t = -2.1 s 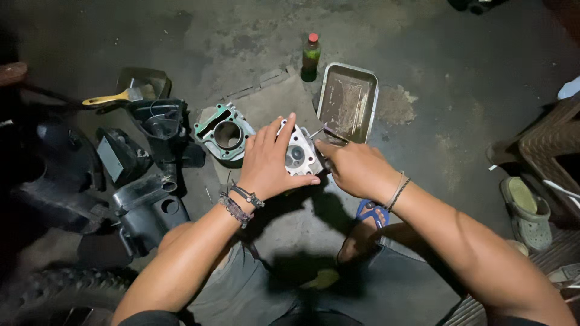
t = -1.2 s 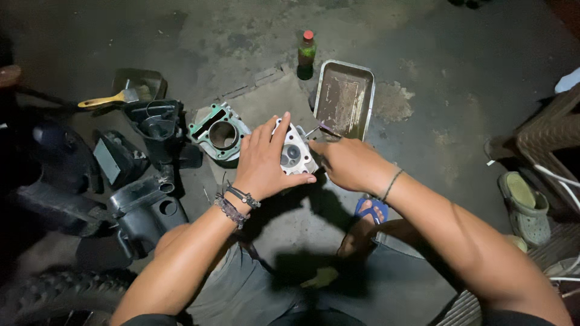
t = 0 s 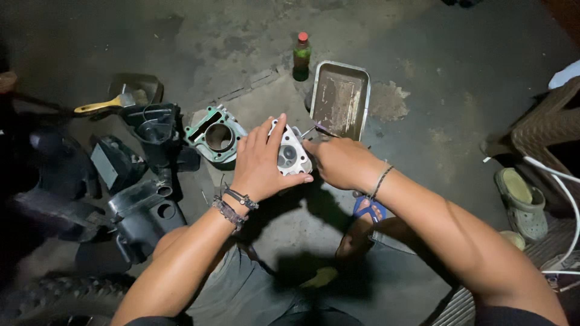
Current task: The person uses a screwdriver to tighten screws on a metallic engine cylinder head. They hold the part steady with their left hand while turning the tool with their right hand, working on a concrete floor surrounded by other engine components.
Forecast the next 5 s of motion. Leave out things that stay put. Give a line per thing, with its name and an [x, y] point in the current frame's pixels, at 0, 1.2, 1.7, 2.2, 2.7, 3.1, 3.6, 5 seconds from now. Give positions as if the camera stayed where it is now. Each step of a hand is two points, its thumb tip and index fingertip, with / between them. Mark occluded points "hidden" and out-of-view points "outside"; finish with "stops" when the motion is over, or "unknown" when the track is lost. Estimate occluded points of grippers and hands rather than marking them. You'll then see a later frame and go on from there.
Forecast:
right hand: [318, 165]/[306, 151] [322, 166]/[307, 153] [320, 164]/[307, 150] [327, 170]/[313, 157] [327, 167]/[313, 153] [330, 167]/[318, 157] [324, 166]/[310, 150] [317, 161]/[300, 145]

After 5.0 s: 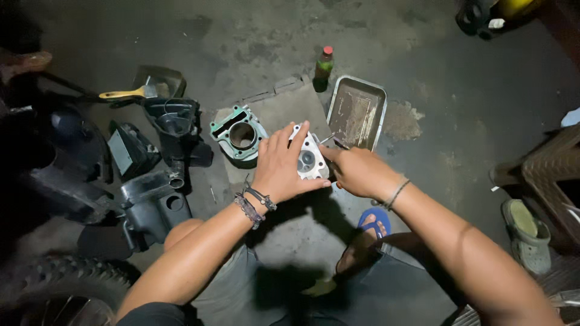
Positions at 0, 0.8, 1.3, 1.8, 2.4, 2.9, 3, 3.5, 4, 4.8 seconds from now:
right hand: [336, 169]/[320, 152] [337, 166]/[322, 152] [336, 172]/[323, 152] [339, 174]/[325, 157] [337, 172]/[325, 157] [337, 170]/[321, 155] [340, 174]/[324, 160] [339, 175]/[329, 167] [336, 169]/[321, 156] [338, 173]/[326, 158]

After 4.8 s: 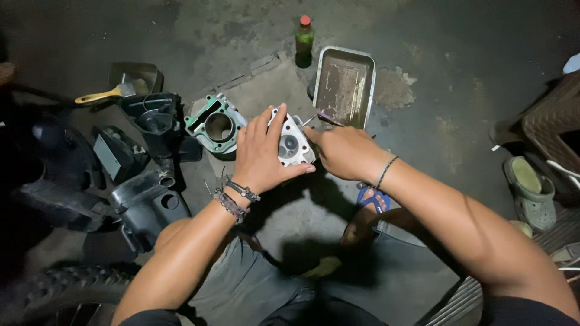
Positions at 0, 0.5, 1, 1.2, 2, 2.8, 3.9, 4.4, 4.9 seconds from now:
thin dark screwdriver: [315, 149] [318, 153] [337, 119] [341, 126] [327, 145] [319, 150] stops
left hand: [315, 172]/[284, 104] [313, 172]/[283, 104] [312, 181]/[282, 104] [291, 196]/[297, 116] [311, 178]/[288, 112] [314, 173]/[287, 107] stops
right hand: [322, 155]/[310, 140] [327, 159]/[314, 147] [342, 133]/[327, 115] [353, 130]/[340, 113] [337, 151]/[324, 136] [332, 162]/[321, 136] [332, 163]/[321, 133] [333, 166]/[320, 132] [330, 157]/[319, 130]

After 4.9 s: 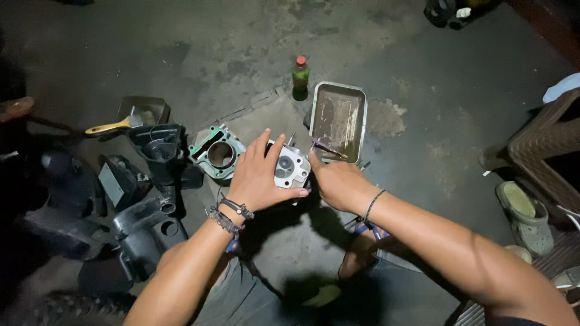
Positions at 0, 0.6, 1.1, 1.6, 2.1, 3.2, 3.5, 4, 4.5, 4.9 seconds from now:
right hand: [324, 182]/[314, 156] [325, 184]/[314, 157] [325, 182]/[314, 155] [326, 183]/[313, 158] [324, 186]/[314, 159] [325, 187]/[310, 159] [323, 194]/[312, 161] [323, 189]/[312, 158] stops

